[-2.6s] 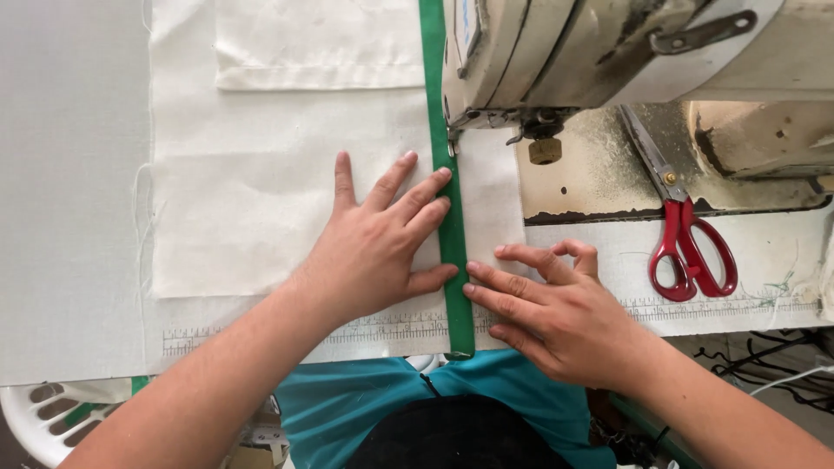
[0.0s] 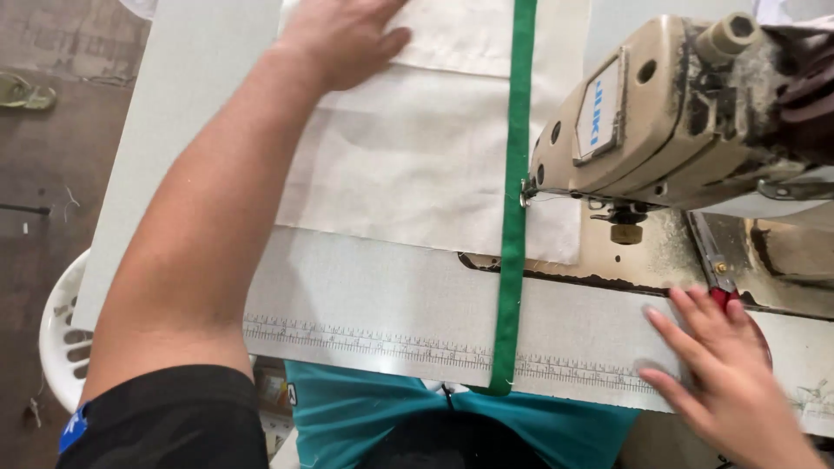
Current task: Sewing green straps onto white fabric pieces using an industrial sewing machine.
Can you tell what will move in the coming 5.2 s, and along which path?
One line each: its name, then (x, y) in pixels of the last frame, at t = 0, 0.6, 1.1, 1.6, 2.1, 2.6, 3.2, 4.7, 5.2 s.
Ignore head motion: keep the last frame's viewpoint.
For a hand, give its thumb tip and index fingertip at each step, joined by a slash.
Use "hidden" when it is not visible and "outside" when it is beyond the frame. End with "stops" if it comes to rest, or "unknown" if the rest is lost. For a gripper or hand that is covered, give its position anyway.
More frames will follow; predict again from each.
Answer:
white fabric panel with pocket: hidden (392, 268) (406, 263) (406, 262) (404, 255) (404, 253) (410, 255) (400, 247) (398, 248)
green strap: hidden (498, 202) (541, 202) (498, 201) (537, 204) (534, 205) (537, 204) (547, 194) (549, 194)
right hand: (658, 376)/(667, 315) (530, 374)/(566, 327) (748, 194)/(725, 218) (556, 254)/(546, 202) (550, 258)/(549, 208) (546, 261)/(548, 209) (554, 261)/(550, 212) (831, 313)/outside unknown

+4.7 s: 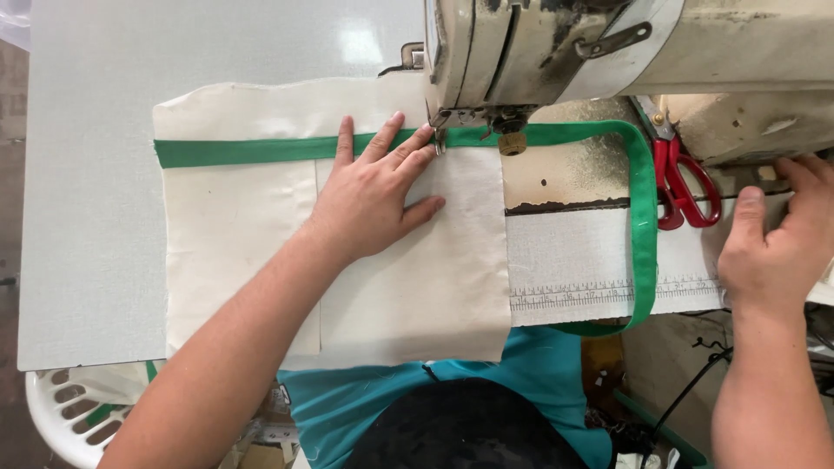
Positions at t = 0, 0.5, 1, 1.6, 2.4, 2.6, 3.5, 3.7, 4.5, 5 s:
white fabric panel with pocket: (332, 221) (332, 222) (335, 229) (480, 268) (531, 260) (530, 250) (535, 221) (542, 229) (423, 302) hidden
green strap: (463, 137) (465, 136) (456, 145) (416, 192) (430, 202) (429, 190) (432, 201) (428, 195) hidden hidden
left hand: (442, 199)/(434, 146) (438, 197)/(429, 141) (337, 144)/(338, 105) (376, 301)/(369, 254) (455, 302)/(431, 218) (454, 305)/(435, 224) (453, 400)/(450, 313) (416, 353)/(384, 280) (399, 411)/(369, 364) (385, 390)/(364, 350)

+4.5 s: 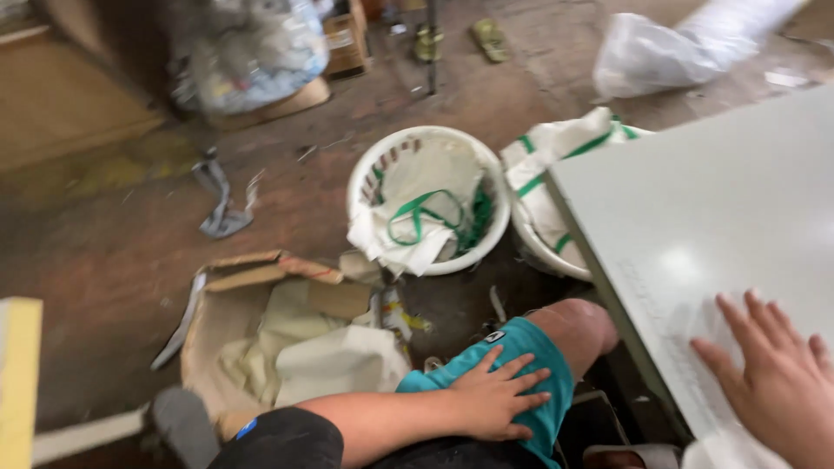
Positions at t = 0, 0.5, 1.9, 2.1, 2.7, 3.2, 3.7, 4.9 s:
white fabric panel with pocket: (736, 453) hidden outside outside outside outside outside outside
left hand: (533, 437)/(555, 391) (535, 414)/(553, 381) outside outside outside outside outside (832, 457)/(802, 445)
right hand: (691, 340)/(722, 289) (646, 280)/(671, 238) outside outside outside outside outside outside

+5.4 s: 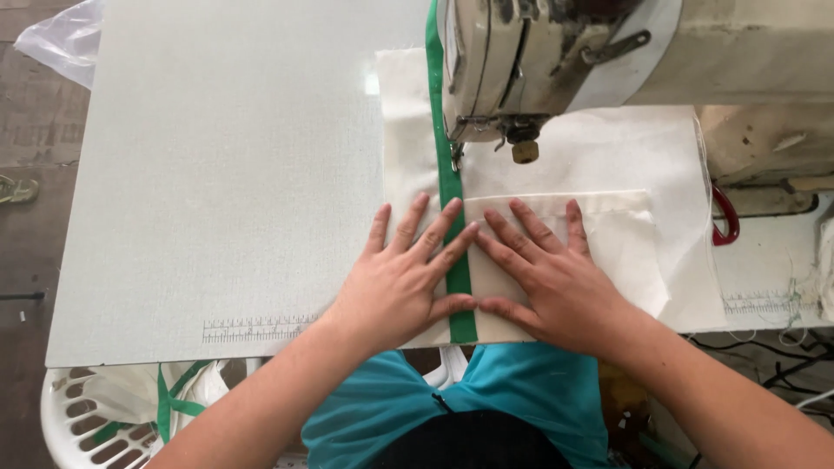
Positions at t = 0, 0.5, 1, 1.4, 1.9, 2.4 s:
white fabric panel with pocket: (547, 195) (539, 170) (536, 169) (538, 171) (543, 142) (567, 136)
green strap: (448, 176) (445, 165) (444, 172) (446, 174) (441, 141) (436, 95)
left hand: (477, 302)/(474, 222) (471, 282)/(458, 206) (462, 279)/(451, 212) (462, 287)/(449, 215) (460, 239)/(449, 173) (455, 183)/(448, 124)
right hand: (480, 308)/(473, 227) (477, 291)/(468, 207) (488, 305)/(472, 273) (494, 323)/(473, 282) (489, 280)/(468, 238) (492, 232)/(469, 193)

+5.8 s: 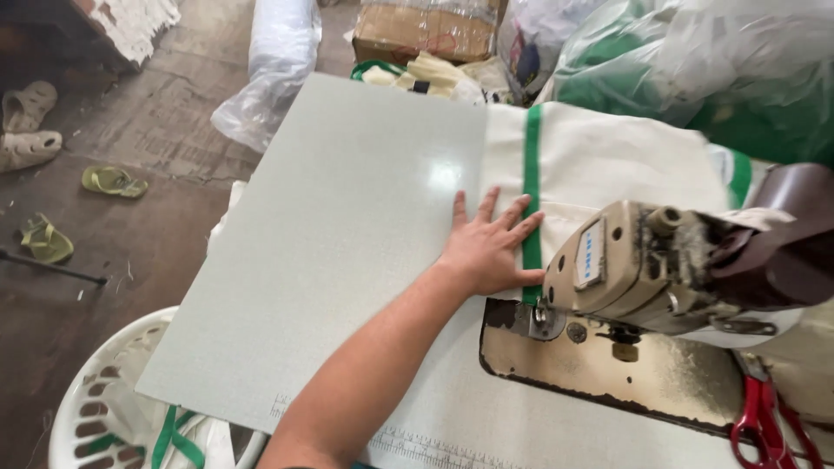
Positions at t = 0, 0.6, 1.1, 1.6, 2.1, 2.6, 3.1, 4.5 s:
white fabric panel with pocket: (606, 182) (297, 278) (279, 353) (304, 343) (292, 355) (270, 366) (273, 360) (367, 285)
green strap: (532, 182) (236, 339) (221, 468) outside (418, 413) (413, 426) (415, 396) (423, 342)
red-handled scissors: (760, 397) (760, 397) (749, 399) (750, 390) outside outside (709, 422) (742, 396)
left hand: (549, 279)/(541, 216) (386, 333)/(326, 356) (395, 369)/(341, 307) (454, 379)/(409, 306) (454, 433)/(417, 342) (449, 446)/(392, 351) (448, 413)/(393, 325) outside

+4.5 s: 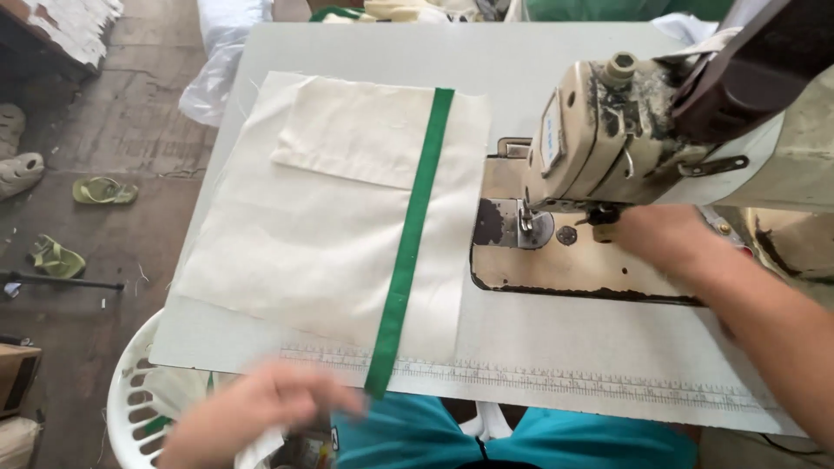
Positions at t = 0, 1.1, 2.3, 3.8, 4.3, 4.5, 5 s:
white fabric panel with pocket: (339, 215) (348, 295) (404, 306) (374, 280) stops
green strap: (405, 261) (453, 371) (511, 394) (431, 276) stops
left hand: (329, 398)/(362, 416) outside outside (404, 138)/(408, 146) (396, 148)/(413, 139) (428, 184)/(418, 148) (426, 183)/(424, 144)
right hand: (607, 224)/(609, 239) outside outside (442, 328)/(431, 316) (438, 342)/(429, 320) (436, 349)/(426, 318) (434, 377)/(422, 315)

